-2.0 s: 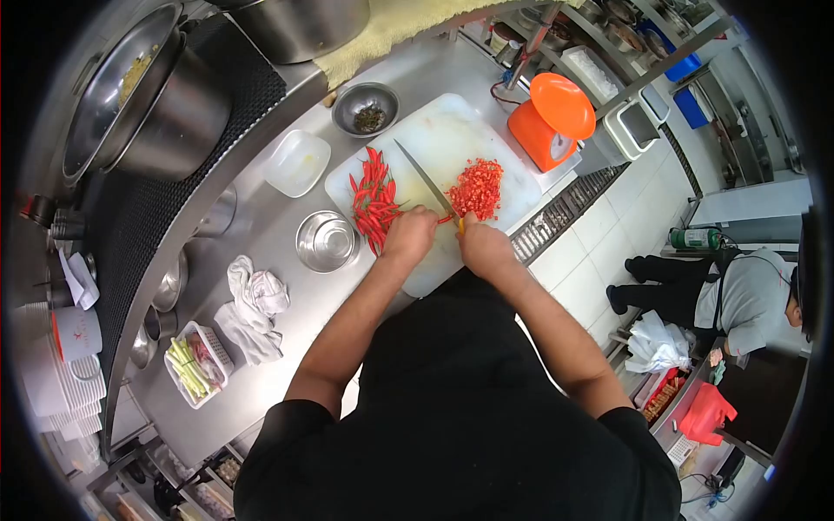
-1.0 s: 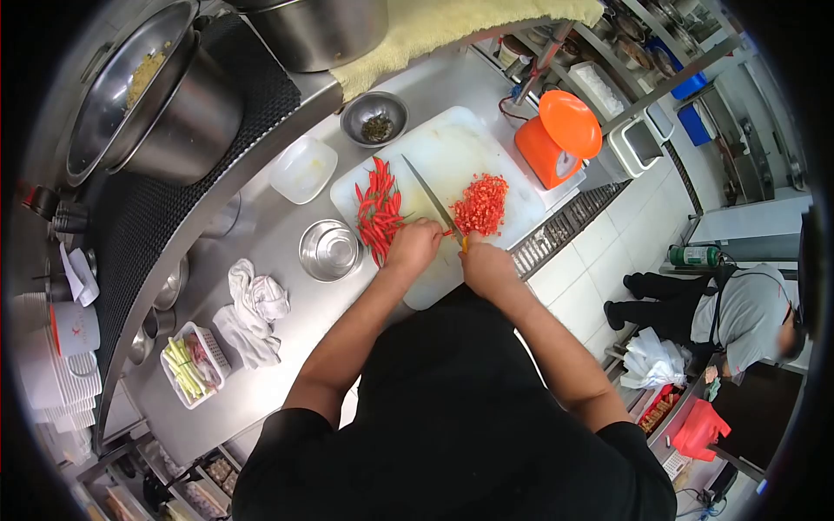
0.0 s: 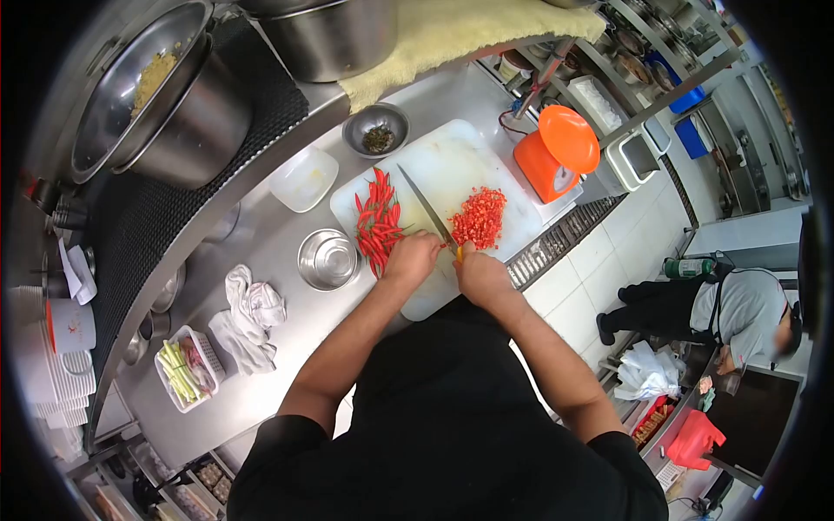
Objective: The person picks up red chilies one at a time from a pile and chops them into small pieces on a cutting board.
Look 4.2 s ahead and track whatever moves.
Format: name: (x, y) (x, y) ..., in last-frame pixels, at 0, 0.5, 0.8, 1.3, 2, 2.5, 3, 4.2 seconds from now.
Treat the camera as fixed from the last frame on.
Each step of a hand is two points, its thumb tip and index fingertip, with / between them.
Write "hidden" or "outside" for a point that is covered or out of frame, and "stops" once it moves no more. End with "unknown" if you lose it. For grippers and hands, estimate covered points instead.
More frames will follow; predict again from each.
yellow-handled kitchen knife: (434, 216) (434, 221) (433, 220) (449, 224) (456, 220) stops
left hand: (437, 249)/(433, 250) (436, 247)/(433, 248) (436, 246)/(433, 247) (434, 242)/(432, 241) (397, 205)/(397, 194) (397, 246)/(396, 239) (406, 242)/(405, 235) (420, 237)/(412, 228)
right hand: (456, 267)/(470, 259) (454, 269)/(470, 261) (455, 268)/(469, 261) (468, 267)/(484, 260) stops

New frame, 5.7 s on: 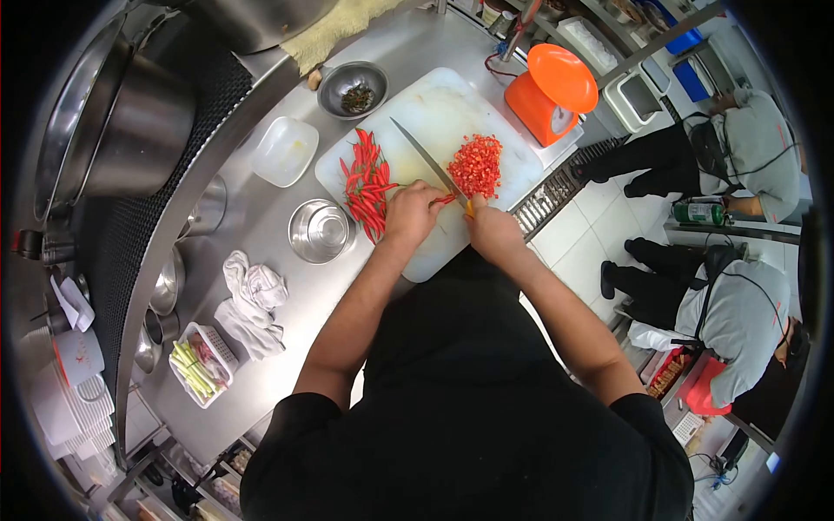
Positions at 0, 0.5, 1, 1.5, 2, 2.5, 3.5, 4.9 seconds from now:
left hand: (442, 204)/(442, 194) (439, 204)/(439, 198) (439, 201)/(439, 194) (439, 204)/(439, 199) (438, 202)/(437, 197) (437, 204)/(434, 201) (435, 199)/(434, 195) (426, 206)/(427, 204)

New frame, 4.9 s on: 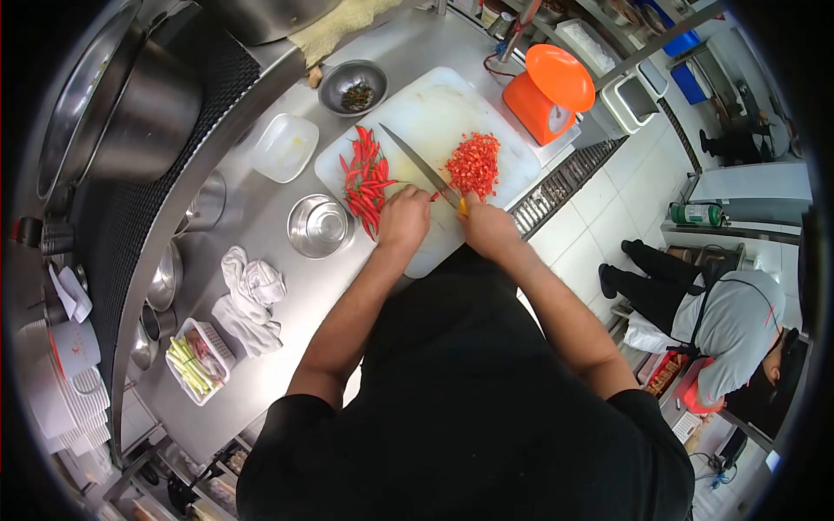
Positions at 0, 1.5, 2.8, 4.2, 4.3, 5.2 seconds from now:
yellow-handled kitchen knife: (429, 172) (416, 169) (441, 168) (444, 167) (446, 166) (442, 157)
small bunch of red chilies: hidden hidden hidden (387, 167) (392, 167) (433, 190)
left hand: (425, 202)/(425, 200) (423, 197)/(423, 197) (428, 190)/(423, 185) (375, 164)/(383, 161) (383, 166)/(388, 160) (429, 195)/(424, 186)

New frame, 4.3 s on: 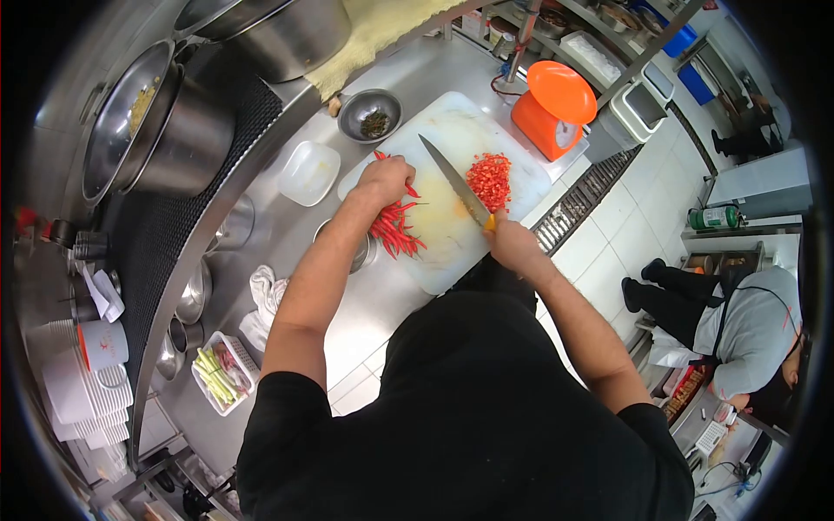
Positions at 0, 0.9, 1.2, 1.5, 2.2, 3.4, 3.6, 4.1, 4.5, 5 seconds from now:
yellow-handled kitchen knife: (460, 186) (455, 178) (448, 184) (444, 183) (445, 185) (442, 188) (438, 185) stops
small bunch of red chilies: (409, 189) (448, 209) stops
left hand: (401, 188)/(405, 183) (445, 215)/(440, 206) (443, 212)/(438, 208) (444, 212)/(440, 209) (452, 214)/(445, 212) stops
right hand: (487, 234)/(502, 223) (482, 227)/(497, 217) (476, 229)/(489, 220) (475, 233)/(486, 226) (479, 228)/(487, 220) (480, 234)/(484, 226) (476, 233)/(481, 225) (473, 230)/(480, 221) stops

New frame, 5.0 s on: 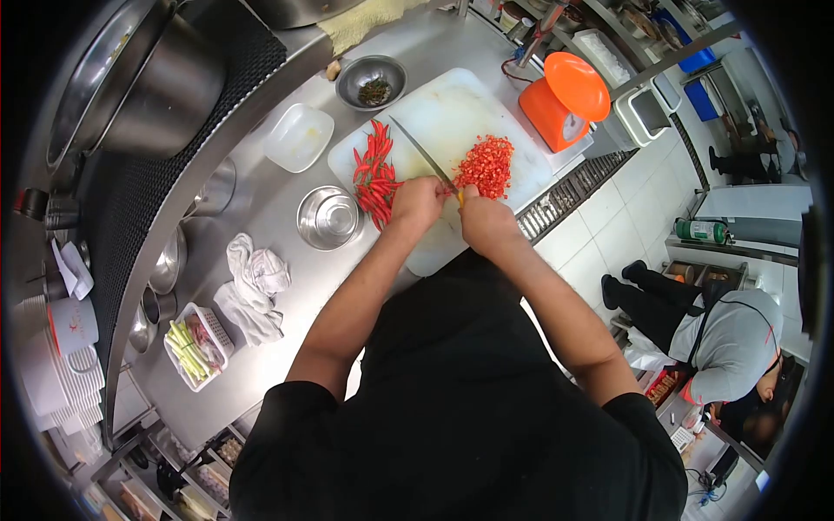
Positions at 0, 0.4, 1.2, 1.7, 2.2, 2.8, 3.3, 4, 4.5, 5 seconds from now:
yellow-handled kitchen knife: (431, 163) (430, 163) (432, 163) (450, 166) (452, 164) (451, 165) (457, 160) (445, 155) stops
red chili: hidden hidden hidden hidden hidden (412, 177) (453, 196) (452, 190) stops
left hand: (443, 195)/(439, 195) (444, 195)/(440, 194) (441, 196)/(439, 194) (441, 194)/(433, 187) (372, 110)/(365, 98) (412, 179)/(407, 172) (443, 196)/(437, 194) stops
right hand: (468, 214)/(473, 203) (471, 213)/(475, 202) (461, 214)/(474, 206) (474, 217)/(489, 210) (474, 217)/(490, 209) (475, 217)/(490, 209) (484, 209)/(497, 201) (483, 206)/(488, 197) (478, 214)/(484, 206) (476, 211)/(480, 201)

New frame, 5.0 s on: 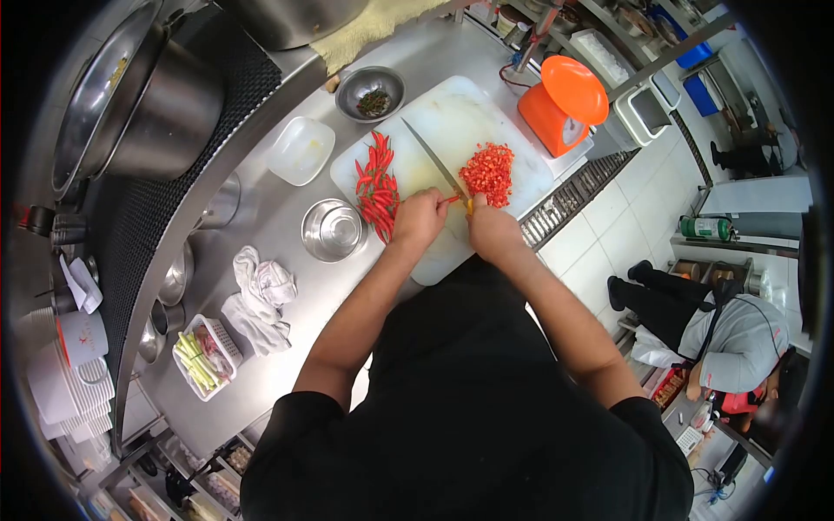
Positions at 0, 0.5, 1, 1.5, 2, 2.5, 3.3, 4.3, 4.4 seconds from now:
yellow-handled kitchen knife: (442, 168) (442, 170) (440, 173) (441, 177) (438, 178) (435, 176) (463, 171) stops
left hand: (445, 202)/(437, 202) (445, 204)/(438, 206) (447, 203)/(438, 203) (439, 209)/(437, 204) (442, 209)/(440, 207) (442, 207)/(442, 206) (424, 172)/(424, 169) (407, 235)/(413, 223) (405, 233)/(410, 222)
right hand: (477, 219)/(482, 209) (479, 220)/(483, 209) (474, 229)/(478, 215) (478, 233)/(482, 219) (473, 232)/(478, 218) (466, 229)/(477, 219) (484, 221)/(500, 212) stops

